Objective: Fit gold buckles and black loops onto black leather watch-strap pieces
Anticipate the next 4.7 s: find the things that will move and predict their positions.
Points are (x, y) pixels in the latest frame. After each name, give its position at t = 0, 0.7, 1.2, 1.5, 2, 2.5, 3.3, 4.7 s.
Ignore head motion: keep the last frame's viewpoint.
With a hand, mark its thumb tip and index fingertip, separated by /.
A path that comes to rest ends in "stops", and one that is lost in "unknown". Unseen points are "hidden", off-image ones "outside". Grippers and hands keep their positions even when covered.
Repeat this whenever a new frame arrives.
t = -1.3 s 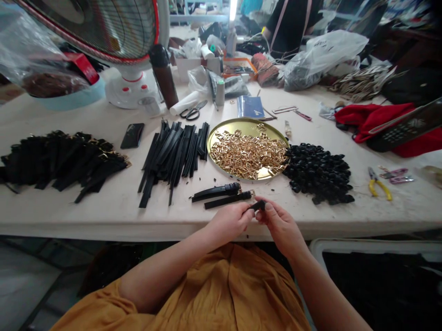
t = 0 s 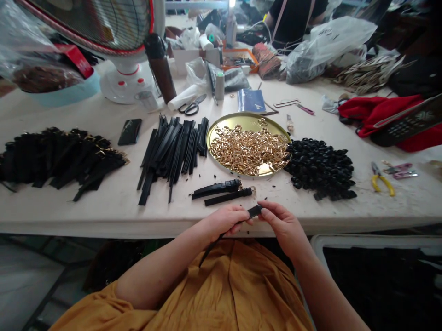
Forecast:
black leather strap piece: (236, 226) (248, 220) (252, 222) (251, 219) (238, 188) (238, 194) (237, 194) (245, 218)
gold buckle: hidden hidden hidden hidden hidden (259, 169) (255, 182) (252, 215)
small black loop: (260, 211) (255, 217) (256, 223) (255, 218) hidden hidden hidden hidden
left hand: (252, 214)/(252, 224) (248, 220)/(248, 231) (254, 225)/(251, 236) (246, 224)/(252, 210) (239, 191)/(241, 195) (240, 196)/(241, 206) (242, 195)/(243, 203) (247, 220)/(255, 223)
right hand: (262, 210)/(260, 203) (257, 221)/(259, 224) (258, 223)/(257, 221) (259, 213)/(256, 211) (251, 184)/(249, 185) (259, 171)/(262, 171) (255, 179)/(254, 179) (256, 214)/(252, 201)

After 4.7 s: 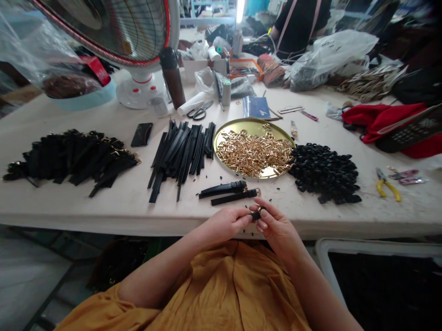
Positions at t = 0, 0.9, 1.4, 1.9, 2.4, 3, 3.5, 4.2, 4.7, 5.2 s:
black leather strap piece: (251, 215) (254, 208) (253, 210) (252, 217) (255, 213) (257, 206) (261, 197) (263, 210) (264, 204) (262, 201)
gold buckle: (258, 212) (247, 206) (247, 210) (248, 221) hidden hidden hidden (266, 212) (264, 206) (263, 201)
small black loop: hidden hidden hidden hidden hidden (297, 178) (280, 193) (271, 210) (274, 199) (275, 194)
left hand: (253, 217)/(260, 221) (253, 212)/(250, 217) (252, 217)/(248, 222) (252, 220)/(247, 225) (257, 214)/(245, 220) (262, 207)/(258, 212) (266, 200)/(262, 204) (263, 214)/(268, 202) (264, 206)/(267, 197) (262, 203)/(265, 195)
right hand: (262, 211)/(258, 200) (253, 213)/(250, 200) (253, 214)/(250, 204) (259, 217)/(259, 228) (256, 217)/(255, 217) (300, 180)/(301, 180) (286, 189)/(282, 196) (273, 209)/(268, 209) (275, 199)/(273, 199) (277, 193)/(275, 194)

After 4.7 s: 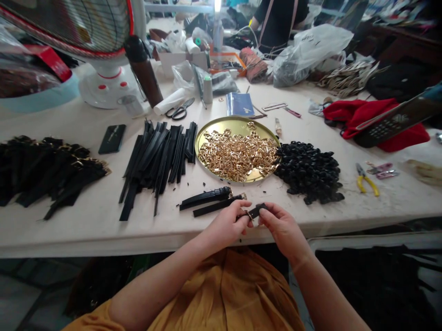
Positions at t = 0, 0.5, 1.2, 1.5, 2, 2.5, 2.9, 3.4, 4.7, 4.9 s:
black leather strap piece: (249, 215) (247, 212) (243, 210) (243, 211) (245, 205) (241, 212) (241, 214) (242, 214) (239, 230) (241, 226)
gold buckle: (249, 217) (248, 212) (245, 211) (245, 212) (246, 207) (242, 215) (241, 218) hidden (241, 230) (240, 224)
small black loop: hidden hidden hidden (276, 179) (272, 189) (261, 202) (259, 207) (253, 209) (245, 233) (246, 225)
left hand: (249, 218)/(252, 206) (247, 214)/(250, 204) (245, 212)/(248, 206) (244, 213)/(247, 207) (245, 210)/(250, 203) (242, 217)/(246, 210) (239, 219)/(244, 211) (244, 217)/(250, 213) (242, 233)/(245, 216) (244, 230)/(246, 213)
right hand: (260, 209)/(258, 208) (261, 203)/(261, 202) (286, 163)/(288, 161) (279, 176)/(280, 175) (275, 189)/(273, 178) (265, 201)/(263, 199) (262, 209)/(262, 202) (255, 213)/(257, 210) (250, 232)/(251, 228) (250, 228)/(252, 224)

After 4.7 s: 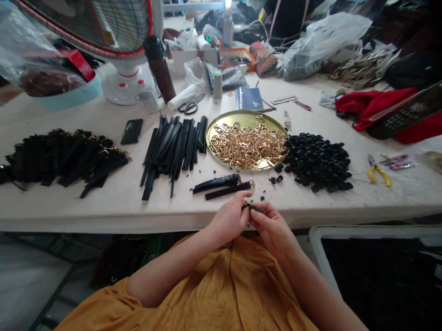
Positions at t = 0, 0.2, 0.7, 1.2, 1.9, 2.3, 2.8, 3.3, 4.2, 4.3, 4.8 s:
black leather strap piece: (247, 206) (249, 203) (246, 201) (245, 210) (242, 230) (236, 248) (231, 266) (234, 264) (234, 250) (235, 250) (236, 255)
gold buckle: (249, 206) (248, 202) (247, 201) (252, 210) (258, 227) (252, 241) (250, 263) (250, 259) (252, 252) hidden hidden
left hand: (249, 209)/(252, 196) (251, 207)/(253, 193) (247, 205)/(251, 189) (251, 212)/(248, 194) (247, 235)/(247, 220) (237, 258)/(240, 252) (234, 277)/(233, 270) (235, 266)/(238, 269) (238, 253)/(238, 245) (237, 252)/(236, 250) (235, 253)/(234, 257)
right hand: (257, 207)/(258, 204) (257, 203)/(258, 202) (266, 195)/(257, 198) (255, 215)/(252, 210) (253, 234)/(255, 235) (247, 245)/(250, 236) (239, 264)/(241, 259) (238, 263)/(239, 263) (242, 248)/(242, 250) (242, 249)/(241, 250) (242, 250)/(241, 254)

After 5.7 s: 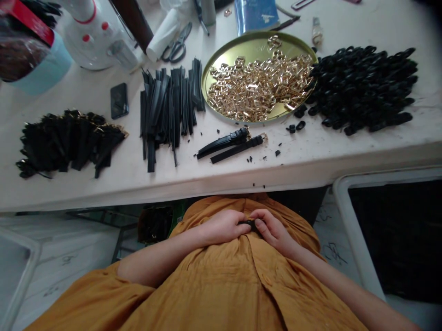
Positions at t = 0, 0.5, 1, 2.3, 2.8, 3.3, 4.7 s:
black leather strap piece: (249, 223) (249, 222) (247, 217) hidden hidden hidden (243, 179)
bunch of black straps with gold buckles: (228, 145) (228, 145) (228, 145) (230, 140) (90, 151) (100, 150) (100, 150)
left hand: (250, 228)/(249, 231) (250, 226)/(245, 230) (250, 220)/(249, 224) (216, 140)/(218, 136) (100, 148)/(80, 138) (152, 116)/(148, 116) (260, 153)/(273, 148)
right hand: (256, 221)/(251, 219) (258, 217)/(252, 213) (255, 211)/(248, 211) unknown

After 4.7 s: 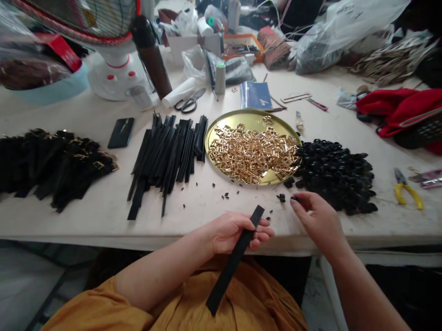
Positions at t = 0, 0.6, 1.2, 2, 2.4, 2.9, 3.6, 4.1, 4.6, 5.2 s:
black leather strap piece: (236, 258) (242, 245) (252, 248) (247, 216) (224, 214) (221, 208) (234, 228) (241, 228) (249, 231) (247, 245)
small black loop: (293, 200) (271, 221) (265, 247) (244, 216) (231, 199) (223, 193) hidden hidden hidden hidden
gold buckle: hidden hidden hidden hidden hidden (260, 178) (249, 235) (271, 221) (255, 232) (250, 246)
left hand: (256, 231)/(269, 225) (258, 229)/(260, 235) (248, 252)/(246, 259) (243, 219)/(247, 200) (234, 210)/(243, 195) (238, 201)/(237, 195) (248, 237)/(241, 239) (250, 231)/(249, 237) (257, 234)/(253, 243) (261, 254)/(253, 258)
right hand: (291, 202)/(291, 196) (276, 218)/(273, 218) (266, 248)/(263, 238) (247, 213)/(257, 193) (258, 177)/(260, 168) (257, 177)/(260, 180) (255, 242)/(251, 221) (274, 223)/(272, 214) (262, 226)/(262, 235) (259, 243)/(258, 242)

